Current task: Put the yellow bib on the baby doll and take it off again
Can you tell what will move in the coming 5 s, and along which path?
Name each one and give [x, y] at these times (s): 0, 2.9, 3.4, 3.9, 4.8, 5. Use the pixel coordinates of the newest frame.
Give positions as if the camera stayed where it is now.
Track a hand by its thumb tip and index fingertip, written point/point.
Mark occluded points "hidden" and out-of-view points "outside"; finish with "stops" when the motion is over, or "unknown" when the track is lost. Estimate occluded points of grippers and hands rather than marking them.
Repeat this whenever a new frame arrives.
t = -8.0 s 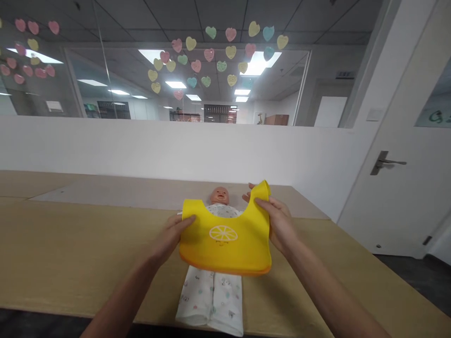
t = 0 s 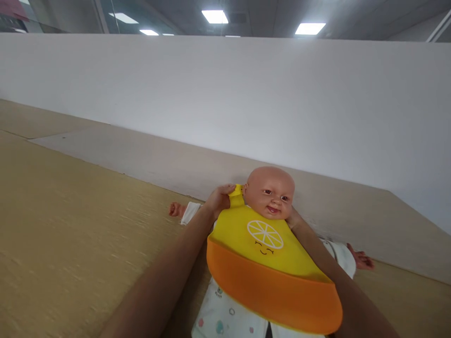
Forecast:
yellow bib with orange pocket: [266, 260] [269, 261] [276, 259] [270, 255] [263, 257] [259, 254]
baby doll in white pajamas: hidden hidden [272, 281] [266, 285] [260, 288] [257, 286]

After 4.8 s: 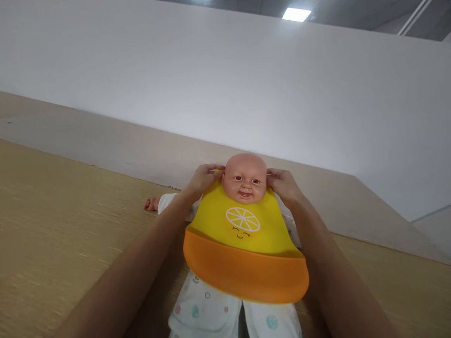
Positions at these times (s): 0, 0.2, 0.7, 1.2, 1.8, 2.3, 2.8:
yellow bib with orange pocket: [244, 241] [241, 239] [239, 235] [238, 233] [235, 236] [233, 237] [238, 232]
baby doll in white pajamas: [240, 269] [237, 268] [234, 262] [234, 262] [229, 259] stops
left hand: [226, 175]/[227, 172] [227, 175]/[229, 175] [224, 178]/[225, 184] [222, 180]/[223, 187] [220, 181]/[221, 188] [219, 180]/[221, 182] [181, 206]/[195, 196]
right hand: [263, 181]/[255, 176] [262, 183]/[254, 180] [257, 190]/[250, 189] unknown

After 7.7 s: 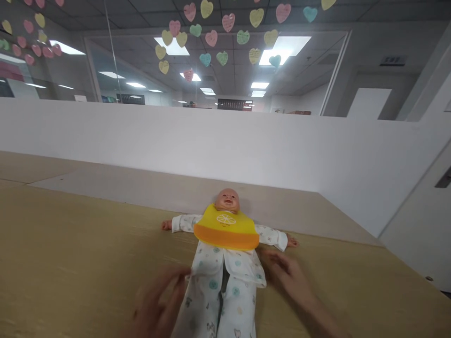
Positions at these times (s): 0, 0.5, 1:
left hand: [182, 291]/[188, 277] [210, 204]/[211, 205] [215, 198]/[222, 202]
right hand: [272, 264]/[263, 255] [249, 210]/[248, 209] [243, 204]/[240, 202]

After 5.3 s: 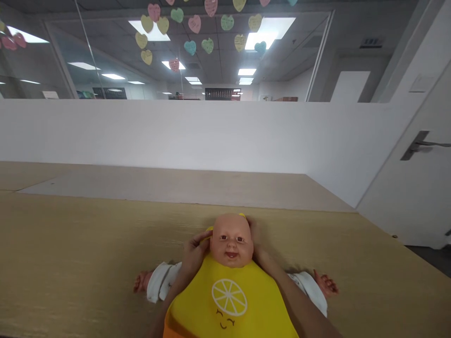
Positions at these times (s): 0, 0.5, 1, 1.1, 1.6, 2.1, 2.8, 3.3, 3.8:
yellow bib with orange pocket: [228, 308] [229, 299] [229, 300] [229, 300] [229, 299] [230, 297] [232, 292] [233, 300] [232, 302]
left hand: [212, 241]/[214, 235] [209, 242]/[213, 237] [208, 242]/[213, 240] [207, 242]/[214, 240] [207, 244]/[214, 246] [208, 245]/[216, 248] [205, 239]/[204, 232] [205, 236]/[206, 228] [196, 230]/[201, 227]

